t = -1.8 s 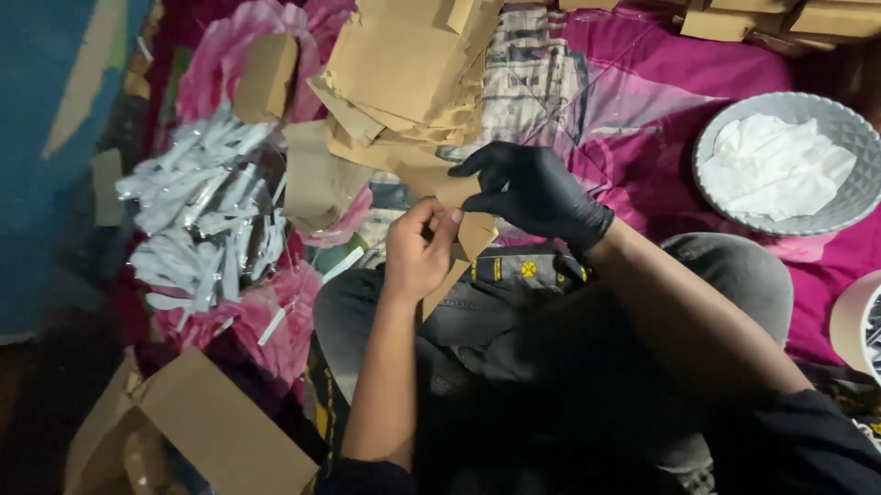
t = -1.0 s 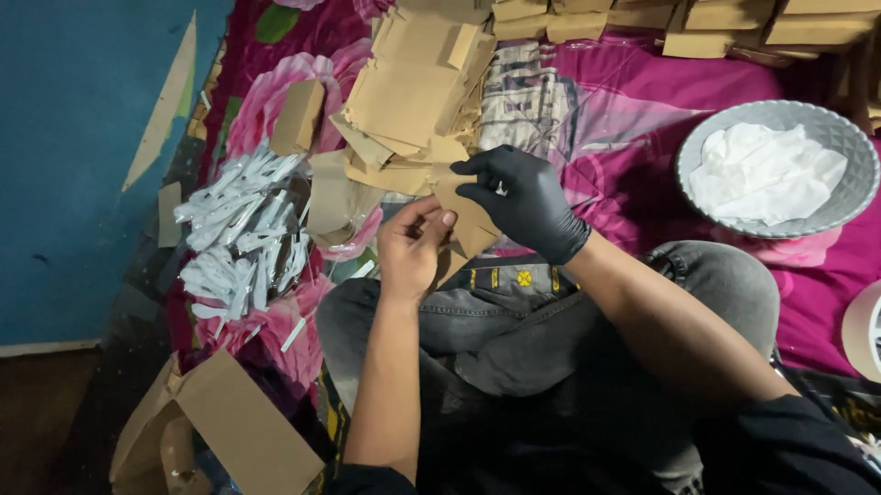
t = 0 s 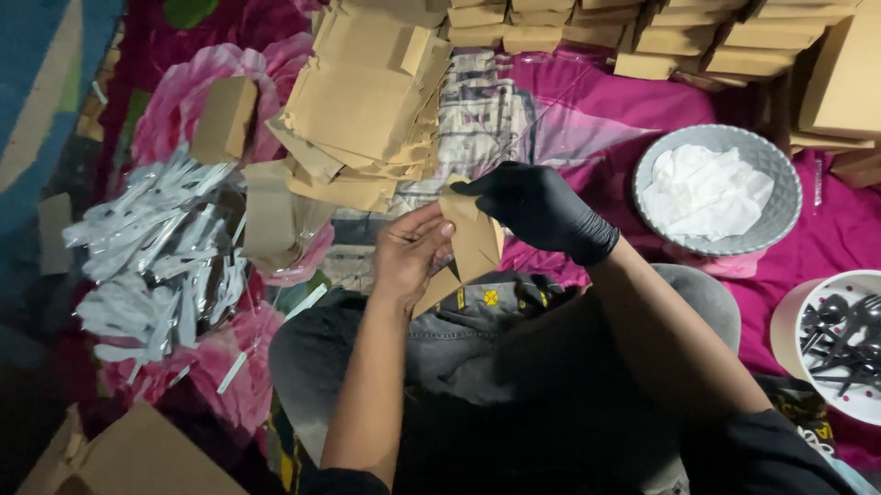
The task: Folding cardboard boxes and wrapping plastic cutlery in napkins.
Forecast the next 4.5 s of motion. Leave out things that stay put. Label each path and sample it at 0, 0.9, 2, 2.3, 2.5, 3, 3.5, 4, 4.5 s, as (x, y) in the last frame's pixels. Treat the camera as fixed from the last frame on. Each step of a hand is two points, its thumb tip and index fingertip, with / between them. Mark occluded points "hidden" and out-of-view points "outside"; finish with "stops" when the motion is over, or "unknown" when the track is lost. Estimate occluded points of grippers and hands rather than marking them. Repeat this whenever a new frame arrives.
brown cardboard clamshell box: (465, 247) (455, 262) (418, 203) (407, 200) (382, 218) (359, 221) (354, 208) (377, 203) (379, 203)
left hand: (449, 226)/(442, 205) (435, 234)/(435, 217) (473, 282)/(471, 286) (436, 251)/(433, 217) (394, 204)/(399, 190) (364, 207)/(371, 212) (389, 211)/(380, 195) (396, 219)/(397, 204) (412, 224)/(407, 202)
right hand: (478, 198)/(474, 194) (441, 204)/(438, 206) (485, 156)/(502, 109) (489, 163)/(475, 135) (455, 210)/(433, 179) (412, 265)/(387, 226) (410, 259)/(401, 216) (413, 236)/(408, 212) (429, 220)/(442, 206)

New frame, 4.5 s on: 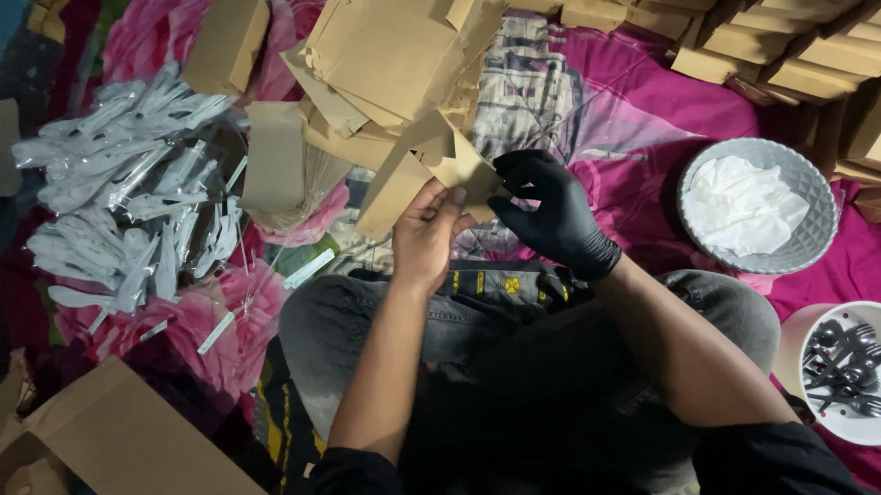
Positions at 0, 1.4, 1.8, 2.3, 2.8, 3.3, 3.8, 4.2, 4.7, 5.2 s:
brown cardboard clamshell box: (429, 172) (449, 177) (460, 171) (476, 183) (463, 203) (448, 179) (472, 196) (472, 195) (475, 199) (481, 206)
left hand: (458, 199)/(454, 174) (475, 211)/(479, 217) (493, 227)/(499, 220) (486, 209)/(484, 211) (470, 197)/(474, 192) (468, 198)/(471, 193) (485, 209)/(484, 205) (485, 206)/(482, 195) (483, 206)/(478, 188) (479, 199)/(470, 183)
right hand: (489, 199)/(506, 186) (504, 179)/(514, 142) (501, 179)/(513, 156) (516, 164)/(516, 161) (495, 185)/(479, 185) (494, 184)/(491, 155) (497, 188)/(502, 160) (498, 183)/(502, 158) (497, 184)/(502, 158) (497, 195)/(502, 166)

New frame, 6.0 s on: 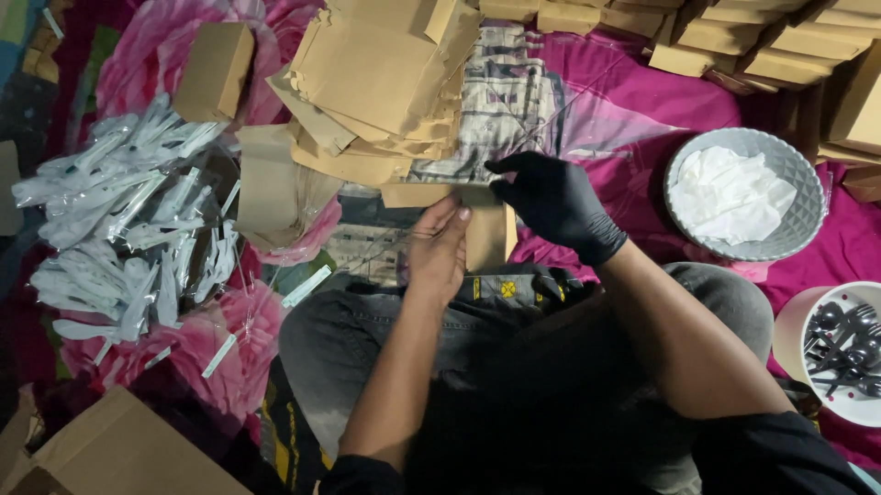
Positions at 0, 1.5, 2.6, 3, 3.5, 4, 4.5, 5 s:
brown cardboard clamshell box: (471, 213) (506, 211) (471, 191) (461, 209) (473, 196) (502, 216) stops
left hand: (469, 211)/(460, 197) (524, 278)/(527, 279) (370, 194)/(387, 168) (378, 188)/(408, 170) (413, 176)/(391, 165) (444, 197)/(430, 177) (417, 195)/(410, 177) (298, 235)/(281, 221)
right hand: (495, 184)/(493, 166) (517, 181)/(544, 142) (535, 127)/(547, 94) (482, 171)/(499, 135) (510, 161)/(548, 119) (547, 132)/(590, 83) (544, 141)/(571, 89) (548, 151)/(569, 103)

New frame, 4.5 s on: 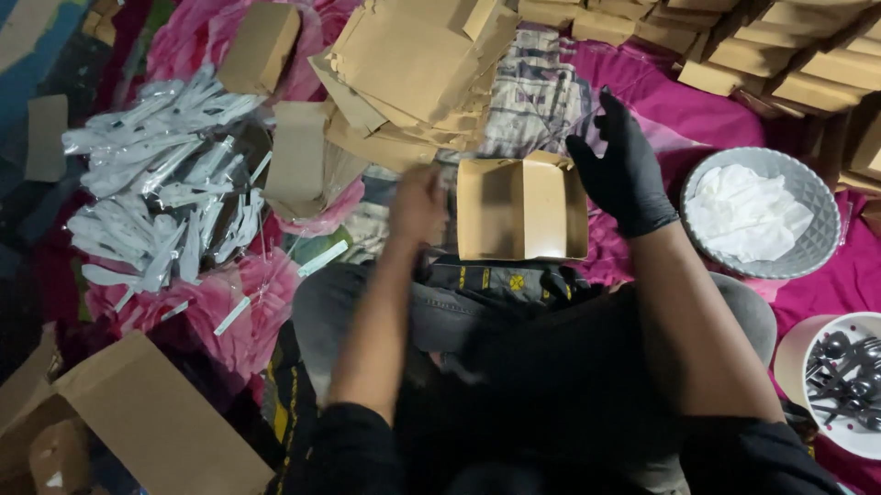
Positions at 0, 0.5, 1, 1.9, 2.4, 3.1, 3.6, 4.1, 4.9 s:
brown cardboard clamshell box: (522, 208) (522, 208) (522, 208) (533, 214) (573, 228) (520, 204) (527, 211) stops
grey-brown paper liner sheet: (297, 153) (297, 153) (307, 154) (290, 88) (527, 204) (516, 240) (508, 217) (488, 208) (488, 212)
left hand: (441, 182)/(436, 165) (322, 210)/(308, 196) (286, 208)/(295, 218) (265, 110)/(262, 103) (528, 283)/(527, 275) (523, 298)/(518, 296) (506, 283)/(501, 283) (478, 273)/(484, 272) (488, 273)/(498, 258)
right hand: (571, 139)/(603, 91) (575, 148)/(599, 104) (575, 155)/(594, 110) (554, 145)/(547, 137) (544, 149)/(538, 142) (530, 171)/(540, 156) (506, 183)/(519, 167) (491, 174)/(495, 166) (485, 177)/(499, 167)

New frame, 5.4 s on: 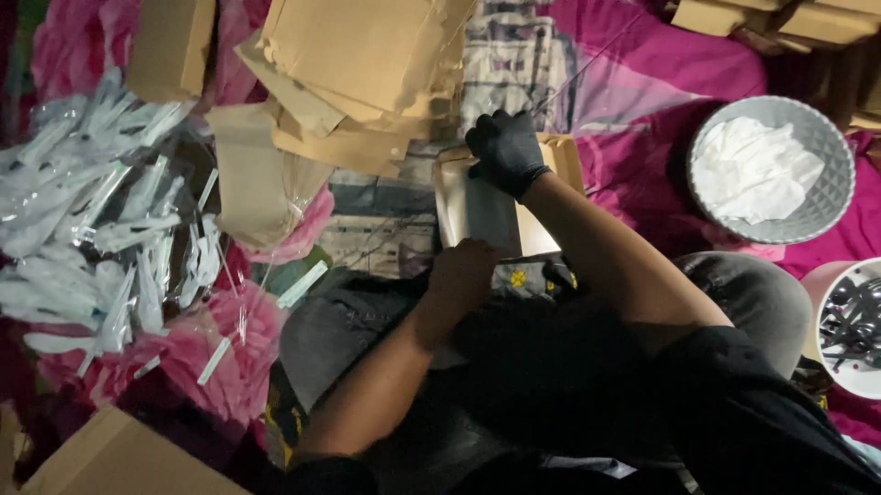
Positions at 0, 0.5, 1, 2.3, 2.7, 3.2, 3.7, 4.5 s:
grey-brown paper liner sheet: (480, 206) (480, 204) (473, 205) (474, 185) (481, 197) (481, 188) (481, 191) (480, 206)
left hand: (492, 267)/(494, 270) (489, 271)/(494, 261) (484, 275)/(495, 263) (482, 263)/(484, 269) (474, 164)/(469, 145) (458, 164)/(462, 161) stops
right hand: (459, 165)/(479, 147) (465, 164)/(476, 124) (467, 180)/(457, 162) (448, 206)/(446, 168) (438, 204)/(455, 166) (436, 215)/(447, 178) (449, 246)/(460, 205) (465, 283)/(461, 248)

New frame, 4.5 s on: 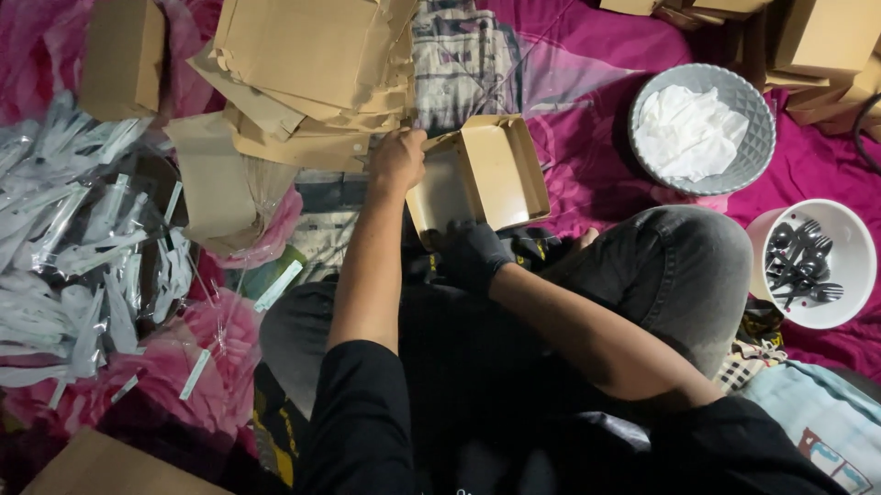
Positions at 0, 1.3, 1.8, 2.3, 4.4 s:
left hand: (418, 155)/(419, 156) (420, 153)/(420, 151) (369, 170)/(367, 152) (302, 352)/(276, 319) (73, 312)/(69, 298)
right hand: (436, 268)/(429, 235) (434, 273)/(440, 247) (507, 260)/(504, 217) (677, 275)/(691, 240) (639, 402)/(656, 338)

